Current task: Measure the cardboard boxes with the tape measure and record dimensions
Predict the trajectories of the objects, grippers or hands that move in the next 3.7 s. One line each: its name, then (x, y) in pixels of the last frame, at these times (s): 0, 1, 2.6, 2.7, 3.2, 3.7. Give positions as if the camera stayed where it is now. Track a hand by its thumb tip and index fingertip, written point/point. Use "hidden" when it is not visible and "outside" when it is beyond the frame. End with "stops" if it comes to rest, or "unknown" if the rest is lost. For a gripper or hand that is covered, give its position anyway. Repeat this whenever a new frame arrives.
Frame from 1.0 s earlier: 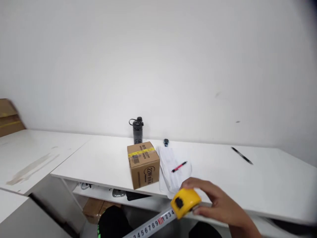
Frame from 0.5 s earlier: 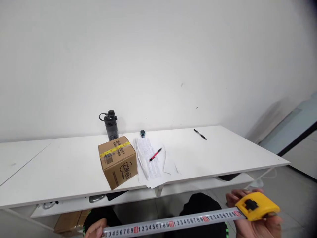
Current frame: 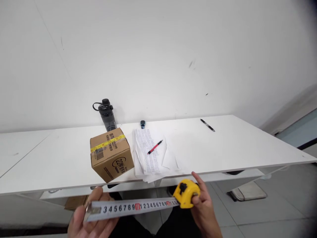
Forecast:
yellow tape measure: (187, 194) (150, 216) hidden (101, 139) (109, 141) (109, 141)
red pen: (155, 147) (155, 147) (170, 152) (169, 152) (171, 152) (173, 152)
left hand: (83, 203)/(92, 211) (145, 206)/(141, 205) unknown
right hand: (195, 197)/(191, 174) (145, 226)/(148, 203) (156, 149)/(163, 156) (156, 149)/(163, 156) (158, 149)/(163, 156) (159, 149)/(164, 156)

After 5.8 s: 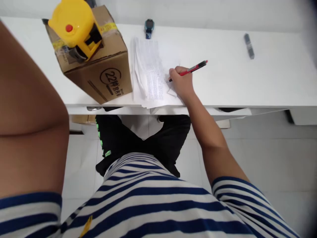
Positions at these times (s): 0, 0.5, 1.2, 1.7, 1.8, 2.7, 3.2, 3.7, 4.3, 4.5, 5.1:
yellow tape measure: (75, 28) (75, 28) (73, 15) (68, 23) (59, 20) (42, 39) hidden outside (124, 16) (124, 13) (126, 10)
red pen: (189, 71) (185, 72) (184, 72) (180, 80) (172, 76) (171, 53) stops
right hand: (171, 68)/(174, 80) (169, 72)/(172, 81) (169, 70)/(175, 79) (171, 67)/(167, 71) (172, 70)/(171, 64) (93, 47)/outside (51, 23)/outside (148, 9)/(135, 1) (130, 31)/(125, 19) (130, 27)/(122, 18) (134, 23)/(122, 23)

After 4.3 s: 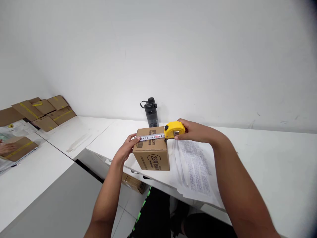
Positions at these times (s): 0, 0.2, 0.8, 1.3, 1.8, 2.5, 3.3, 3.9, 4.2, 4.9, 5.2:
yellow tape measure: (174, 130) (175, 130) (176, 130) (174, 130) (173, 133) (148, 159) (148, 148) (149, 147) (150, 148) (156, 147) (151, 162)
right hand: (176, 138)/(175, 131) (176, 138)/(173, 131) (178, 139)/(173, 133) (176, 139)/(174, 135) (175, 143)/(186, 140) (148, 171)/(157, 168) (146, 159)/(140, 138) (148, 159)/(142, 140) (148, 158)/(143, 140) (151, 159)/(145, 132) (147, 176)/(139, 150)

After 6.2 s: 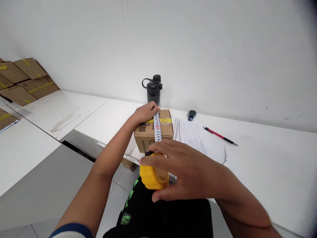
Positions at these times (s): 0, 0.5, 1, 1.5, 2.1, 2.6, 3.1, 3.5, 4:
yellow tape measure: (154, 173) (156, 170) (156, 169) (156, 157) (175, 135) (193, 138) (162, 124) (119, 138) (134, 134)
small cardboard box with yellow tape: (154, 131) (154, 131) (154, 131) (154, 131) (154, 131) (150, 138) (143, 140) (139, 141) (139, 141)
left hand: (161, 107)/(156, 112) (161, 108)/(157, 112) (161, 108)/(157, 112) (152, 95)/(154, 101) (225, 95)/(208, 93) (175, 135)/(171, 116) unknown
right hand: (151, 203)/(141, 166) (155, 197)/(144, 162) (155, 196)/(139, 148) (160, 178)/(146, 142) (168, 146)/(210, 122) (183, 141)/(216, 120) (157, 128)/(173, 101) (124, 139)/(108, 129) (138, 136)/(130, 127)

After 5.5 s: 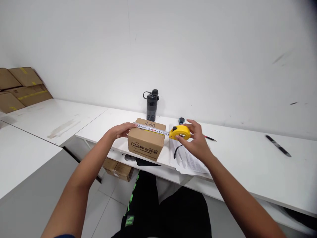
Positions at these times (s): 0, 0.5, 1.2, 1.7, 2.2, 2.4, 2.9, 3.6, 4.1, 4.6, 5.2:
yellow tape measure: (180, 133) (173, 131) (197, 186) (202, 138) (194, 131) (194, 130) (194, 132) (194, 132) (194, 132) (194, 132) (196, 135)
red pen: (209, 138) (209, 138) (209, 138) (204, 130) (241, 145) (241, 158) (226, 153) (226, 153) (226, 152) stops
left hand: (138, 125)/(139, 127) (137, 126)/(137, 129) (188, 206)/(180, 170) (206, 140)/(200, 137) (198, 131)/(192, 132) (198, 133)/(193, 130) (199, 135)/(194, 129) (199, 135)/(194, 130) (199, 135)/(195, 129) (199, 135)/(195, 130) (198, 140)/(197, 129)
right hand: (176, 137)/(186, 120) (170, 135)/(175, 119) (200, 207)/(230, 200) (216, 133)/(215, 129) (225, 135)/(224, 135) (227, 143)/(219, 148) (209, 145)/(209, 154) (209, 146)/(209, 154) (210, 146)/(210, 155) stops

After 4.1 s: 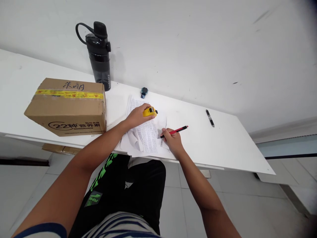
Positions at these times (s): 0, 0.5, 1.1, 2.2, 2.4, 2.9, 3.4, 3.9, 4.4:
red pen: (174, 132) (175, 132) (176, 131) (176, 131) (177, 131) (170, 126) (160, 127) (156, 124) (175, 180)
left hand: (154, 116)/(152, 109) (154, 117)/(151, 109) (153, 121)/(154, 109) (153, 118)/(150, 111) (153, 116)/(150, 109) (151, 115)/(148, 108) (148, 112)/(142, 106) (150, 116)/(146, 108) unknown
right hand: (163, 128)/(162, 136) (163, 128)/(162, 136) (164, 128)/(163, 137) (166, 126)/(164, 135) (167, 126)/(164, 135) (167, 126)/(173, 115) (166, 130)/(162, 126) (170, 127)/(167, 122) unknown

